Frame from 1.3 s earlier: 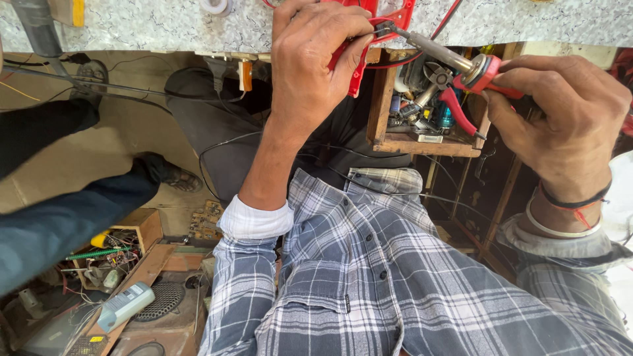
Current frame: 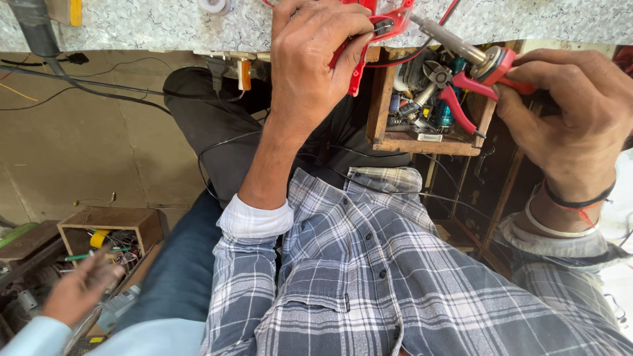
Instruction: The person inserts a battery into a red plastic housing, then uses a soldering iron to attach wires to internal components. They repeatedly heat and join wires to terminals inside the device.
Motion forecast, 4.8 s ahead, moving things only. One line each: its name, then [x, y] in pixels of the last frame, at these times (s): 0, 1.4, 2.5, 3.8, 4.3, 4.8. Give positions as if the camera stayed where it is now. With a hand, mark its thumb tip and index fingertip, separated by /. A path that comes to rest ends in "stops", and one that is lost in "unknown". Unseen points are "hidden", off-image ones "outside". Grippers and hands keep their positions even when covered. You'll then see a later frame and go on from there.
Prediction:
red-handled soldering iron: [492, 65] [542, 53] [477, 79] [467, 79] [472, 78] [477, 77]
left hand: [371, 31]/[365, 29] [376, 31]/[372, 26] [374, 23]/[381, 9] [380, 24]/[381, 9] [376, 23]/[382, 10] [376, 29]/[371, 21]
right hand: [512, 92]/[522, 81] [533, 78]/[563, 60] [486, 98]/[506, 88] [485, 95]/[491, 96] [489, 95]/[498, 92] [491, 96]/[505, 93]

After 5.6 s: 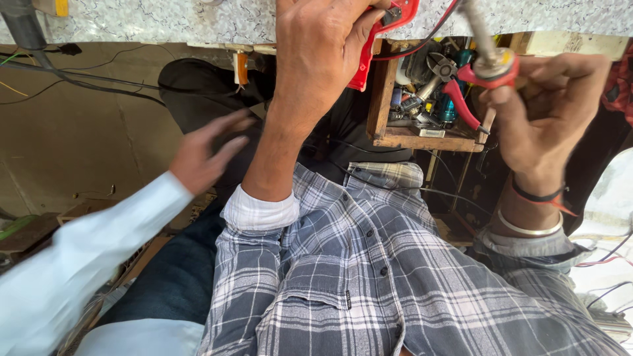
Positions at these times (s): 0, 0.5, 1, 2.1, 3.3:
red-handled soldering iron: [494, 67] [475, 93] [477, 78] [478, 80] [507, 94]
left hand: [384, 13]/outside [380, 12]/[380, 1] [381, 13]/outside [376, 16]/outside [385, 18]/[375, 11]
right hand: [501, 89]/[534, 77] [481, 110]/[501, 88] [485, 97]/[505, 73] [484, 100]/[506, 74] [540, 108]/[525, 106]

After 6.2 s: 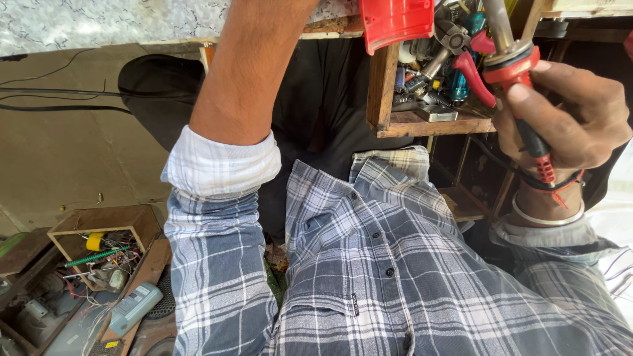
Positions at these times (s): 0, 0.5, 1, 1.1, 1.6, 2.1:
red-handled soldering iron: [510, 63] outside outside outside outside outside
small white solder spool: outside outside outside outside outside [302, 52]
right hand: [498, 96]/[510, 92] [626, 70]/[614, 39] outside/[628, 11] outside/[625, 6] outside outside

